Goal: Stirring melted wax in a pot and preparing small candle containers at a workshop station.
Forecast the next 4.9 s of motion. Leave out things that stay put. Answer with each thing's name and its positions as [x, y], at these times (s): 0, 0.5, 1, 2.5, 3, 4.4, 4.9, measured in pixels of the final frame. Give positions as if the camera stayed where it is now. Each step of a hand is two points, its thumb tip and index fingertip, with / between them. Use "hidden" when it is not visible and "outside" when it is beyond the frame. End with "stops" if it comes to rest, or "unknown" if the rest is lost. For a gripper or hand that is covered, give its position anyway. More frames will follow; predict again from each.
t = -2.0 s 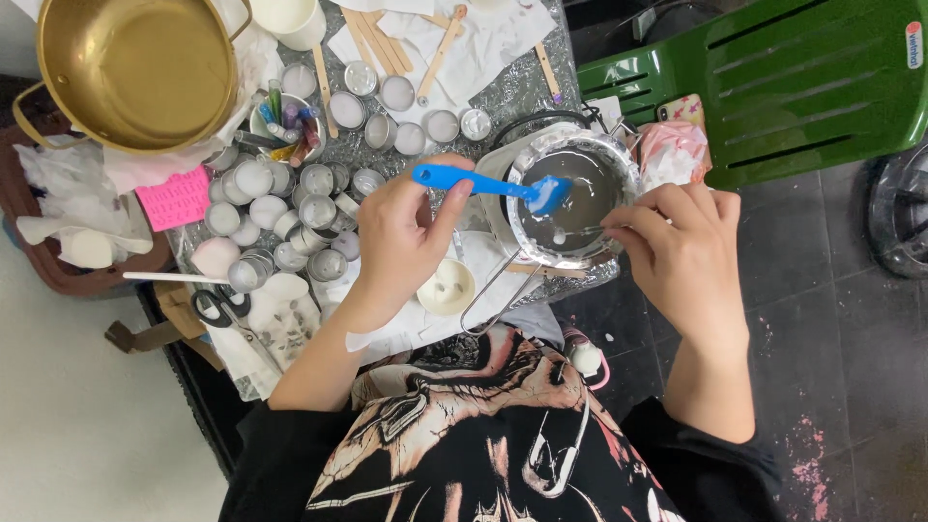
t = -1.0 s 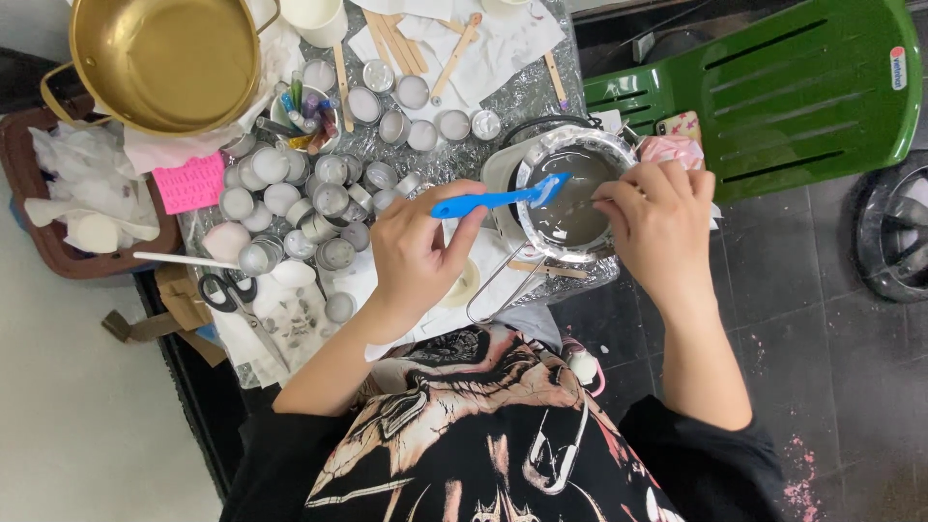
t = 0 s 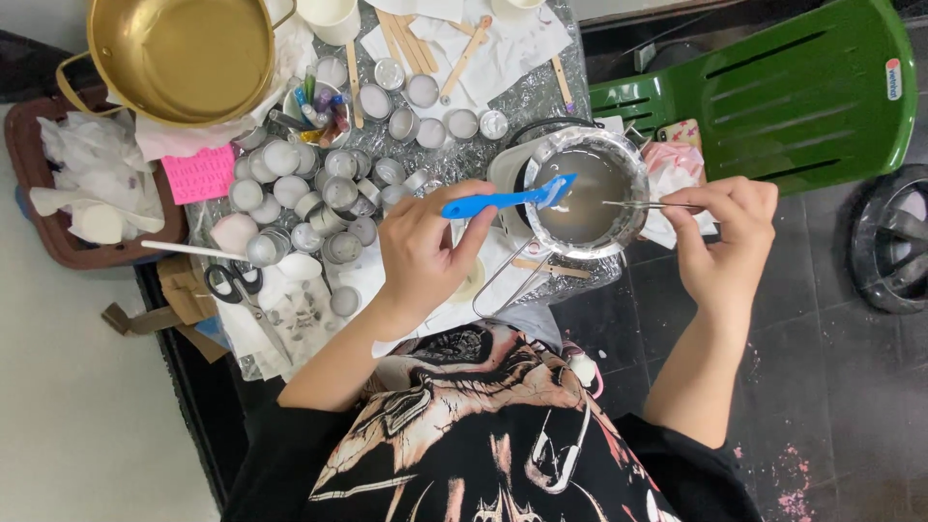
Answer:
blue silicone spatula: [510, 199] [508, 191] [512, 187] [531, 179] [523, 186] [522, 190] [517, 199]
metal tweezers: [650, 204] [618, 237] [496, 264] [657, 269] [652, 272] stops
left hand: [492, 209]/[485, 195] [496, 198]/[488, 181] [499, 197]/[491, 179] [518, 194]/[509, 168] [508, 176]/[503, 161] [502, 179]/[502, 164] [490, 177]/[492, 168]
right hand: [660, 211]/[665, 206] [623, 226]/[629, 228] [502, 270]/[498, 256] [657, 273]/[666, 263] [653, 275]/[664, 265] stops

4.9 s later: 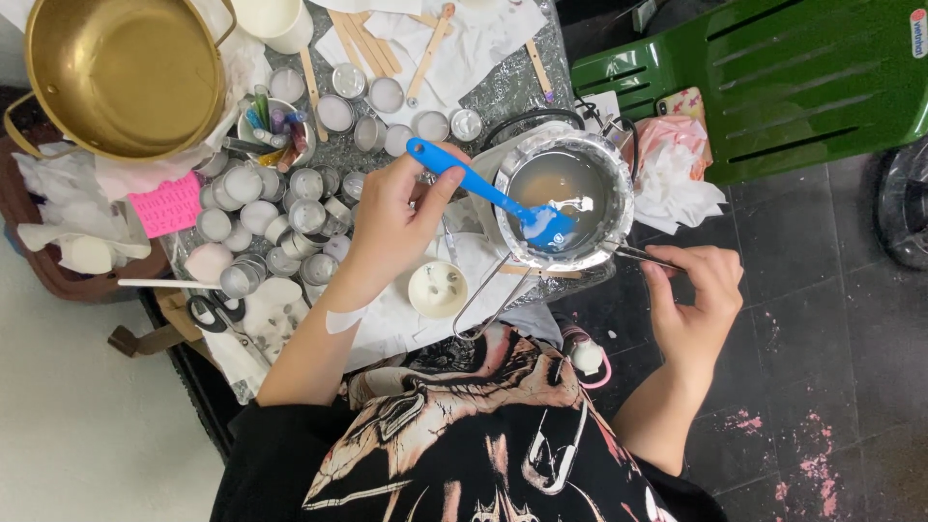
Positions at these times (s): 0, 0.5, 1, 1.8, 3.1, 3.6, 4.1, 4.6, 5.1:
blue silicone spatula: [490, 193] [498, 190] [495, 191] [485, 195] [508, 176] [498, 167] [505, 175] [505, 169] [505, 164]
metal tweezers: [641, 255] [638, 252] [595, 249] [603, 219] [642, 220] [646, 220] stops
left hand: [458, 172]/[460, 161] [458, 170]/[464, 162] [456, 170]/[462, 163] [454, 189]/[452, 177] [466, 152]/[473, 145] [445, 141]/[453, 131] [486, 165]/[482, 151] [461, 145]/[468, 137] [451, 135]/[460, 130]
right hand: [643, 261]/[653, 250] [640, 258]/[652, 246] [604, 250]/[608, 239] [611, 222]/[615, 212] [637, 226]/[644, 217] [642, 227]/[650, 220] [640, 231]/[649, 225] [642, 232]/[650, 225] [651, 226]/[659, 221]

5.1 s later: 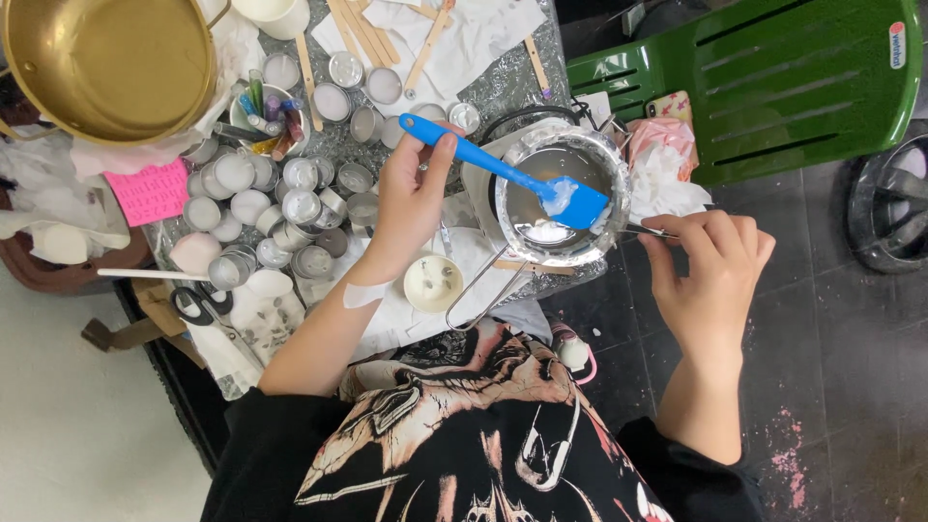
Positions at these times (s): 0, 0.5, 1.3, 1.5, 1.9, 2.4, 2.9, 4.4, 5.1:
blue silicone spatula: [503, 170] [505, 170] [484, 167] [484, 169] [484, 172] [488, 175] [483, 174] [503, 176] [493, 196]
metal tweezers: [647, 231] [612, 228] [627, 203] [630, 200] [622, 198] [613, 200] [613, 211] [626, 237] [567, 241]
left hand: [451, 140]/[459, 135] [457, 141]/[465, 136] [423, 141]/[431, 133] [424, 144]/[432, 137] [426, 146]/[437, 139] [430, 149]/[443, 145] [420, 147]/[436, 142] [483, 172]/[480, 158] [467, 172]/[466, 160]
right hand: [645, 235]/[653, 230] [621, 231]/[625, 219] [627, 206]/[634, 201] [630, 203]/[634, 199] [631, 198]/[637, 199] [629, 204]/[635, 202] [627, 219]/[632, 214] [616, 242]/[621, 229] [578, 249]/[578, 237]

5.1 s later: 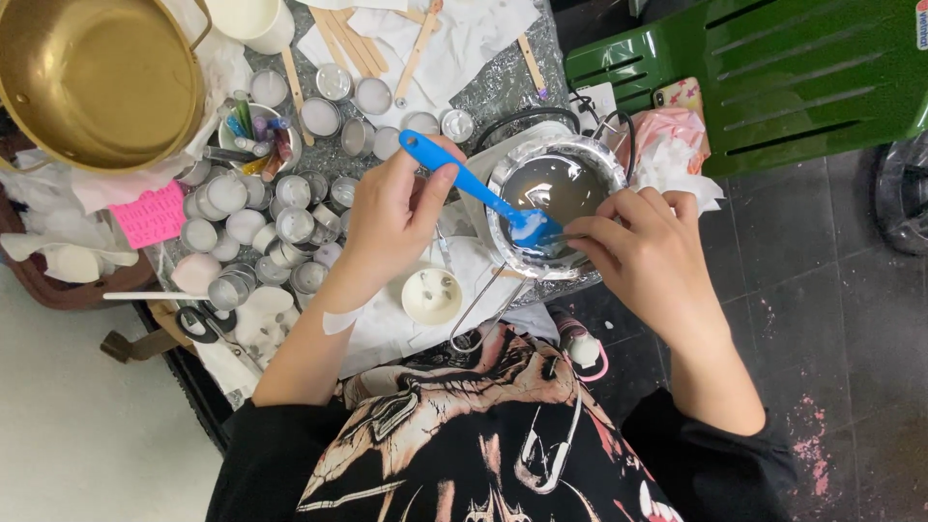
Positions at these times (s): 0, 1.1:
blue silicone spatula: [481, 193] [459, 206]
metal tweezers: [561, 236] [617, 196]
left hand: [453, 169]/[452, 157] [416, 216]/[413, 205]
right hand: [573, 244]/[572, 232] [620, 199]/[630, 197]

